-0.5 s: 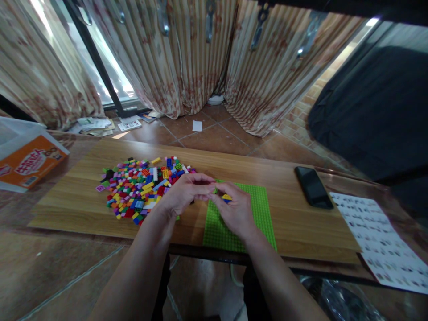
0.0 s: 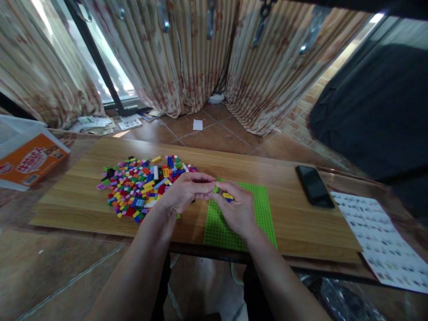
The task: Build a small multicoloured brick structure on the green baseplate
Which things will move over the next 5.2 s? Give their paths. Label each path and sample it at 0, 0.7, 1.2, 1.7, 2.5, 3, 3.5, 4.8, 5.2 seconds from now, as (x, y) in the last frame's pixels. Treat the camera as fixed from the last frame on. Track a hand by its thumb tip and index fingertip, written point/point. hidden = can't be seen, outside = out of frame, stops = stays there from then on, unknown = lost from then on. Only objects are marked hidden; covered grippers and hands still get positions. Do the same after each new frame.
lime green brick: (217, 190) (217, 189) (224, 183) (227, 183) (234, 187) (236, 192) stops
light purple brick: hidden (211, 192) (209, 182) (208, 190) (212, 188) (214, 187) (215, 189) (218, 190) (222, 187)
left hand: (216, 187)/(215, 183) (216, 187)/(215, 183) (211, 180)/(215, 178) (221, 177)/(219, 190) (222, 186)/(221, 195) (213, 193)/(222, 187) (217, 193)/(223, 188) (217, 189)/(225, 185) (221, 189)/(227, 188)
right hand: (211, 193)/(209, 188) (212, 192)/(209, 186) (218, 189)/(218, 179) (223, 186)/(226, 180) (236, 189)/(233, 186) (237, 194)/(234, 192) (237, 195)/(233, 193) (235, 196)/(232, 192) (242, 186)/(237, 186)

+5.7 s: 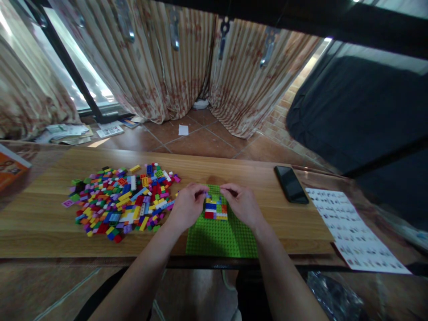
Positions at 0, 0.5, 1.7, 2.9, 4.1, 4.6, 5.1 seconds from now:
red brick: hidden hidden hidden hidden (211, 188) (225, 191) (220, 196)
left hand: (203, 194)/(211, 192) (207, 199)/(214, 190) (205, 200)/(211, 187) (134, 198)/(129, 202) (213, 194)/(215, 187) (201, 189)/(204, 184) (206, 194)/(208, 192)
right hand: (222, 190)/(217, 192) (221, 191)/(216, 193) (212, 197)/(208, 200) (234, 180)/(230, 184) (213, 196)/(211, 190) (228, 194)/(222, 192) (222, 199)/(216, 197)

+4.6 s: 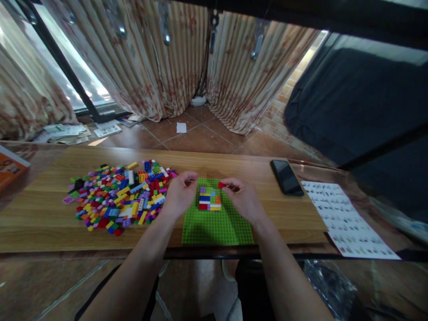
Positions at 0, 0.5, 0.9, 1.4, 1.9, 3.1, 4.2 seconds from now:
left hand: (198, 183)/(200, 178) (202, 189)/(205, 187) (202, 189)/(205, 188) (202, 189)/(206, 189) (199, 188)/(203, 187) (182, 184)/(188, 184) (143, 189)/(151, 185)
right hand: (224, 188)/(218, 186) (218, 193)/(213, 191) (217, 193)/(212, 192) (218, 193)/(212, 191) (226, 185)/(223, 181) (203, 192)/(205, 182) (200, 190)/(203, 177)

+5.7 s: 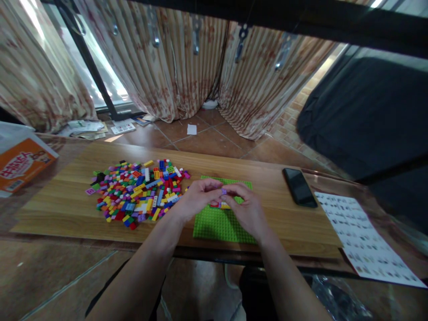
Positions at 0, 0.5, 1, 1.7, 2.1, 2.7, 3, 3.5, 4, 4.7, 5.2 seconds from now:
left hand: (225, 193)/(225, 189) (211, 190)/(213, 188) (212, 192)/(214, 192) (213, 194)/(215, 194) (212, 195)/(214, 194) (210, 194)/(212, 193) (204, 184)/(207, 184) (141, 155)/(142, 155) (125, 155)/(125, 156) (105, 155)/(106, 157) (89, 160)/(89, 161)
right hand: (225, 194)/(221, 191) (231, 198)/(228, 196) (230, 194)/(230, 191) (229, 191)/(231, 188) (228, 192)/(229, 191) (231, 189)/(229, 192) (240, 182)/(237, 186) (197, 202)/(191, 202) (183, 202)/(180, 200) (153, 213)/(151, 202) (130, 225)/(122, 217)

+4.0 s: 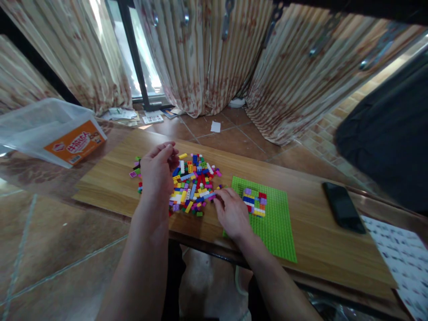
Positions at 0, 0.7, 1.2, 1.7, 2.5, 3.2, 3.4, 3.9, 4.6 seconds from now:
small light blue brick: hidden hidden hidden (173, 193) (248, 188) (257, 197) (258, 198) (259, 197) hidden
left hand: (174, 144)/(174, 145) (158, 141)/(157, 144) (142, 145)/(142, 146) (145, 144)/(142, 143) (249, 189)/(249, 192) (252, 198)/(257, 201) (253, 200)/(258, 204) (253, 202)/(256, 203) (254, 203)/(258, 204)
right hand: (215, 198)/(211, 195) (189, 204)/(186, 193) (167, 211)/(160, 202) (171, 205)/(166, 200) (249, 194)/(241, 197) (259, 200)/(256, 196) (259, 200)/(256, 196) (265, 195)/(263, 189) (257, 194)/(257, 191)

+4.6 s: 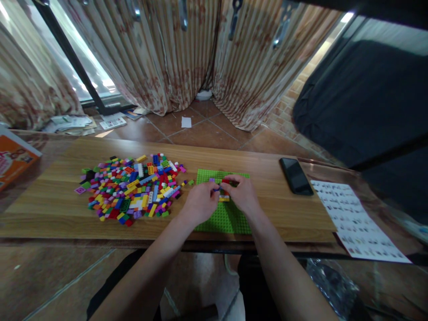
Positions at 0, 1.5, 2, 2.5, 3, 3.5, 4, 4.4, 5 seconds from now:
left hand: (217, 193)/(222, 193) (212, 176)/(219, 177) (203, 172)/(210, 172) (169, 160)/(175, 160) (166, 159)/(172, 159) (181, 169)/(189, 169) (114, 184)/(122, 177) (126, 174)/(126, 170) (127, 173)/(129, 175)

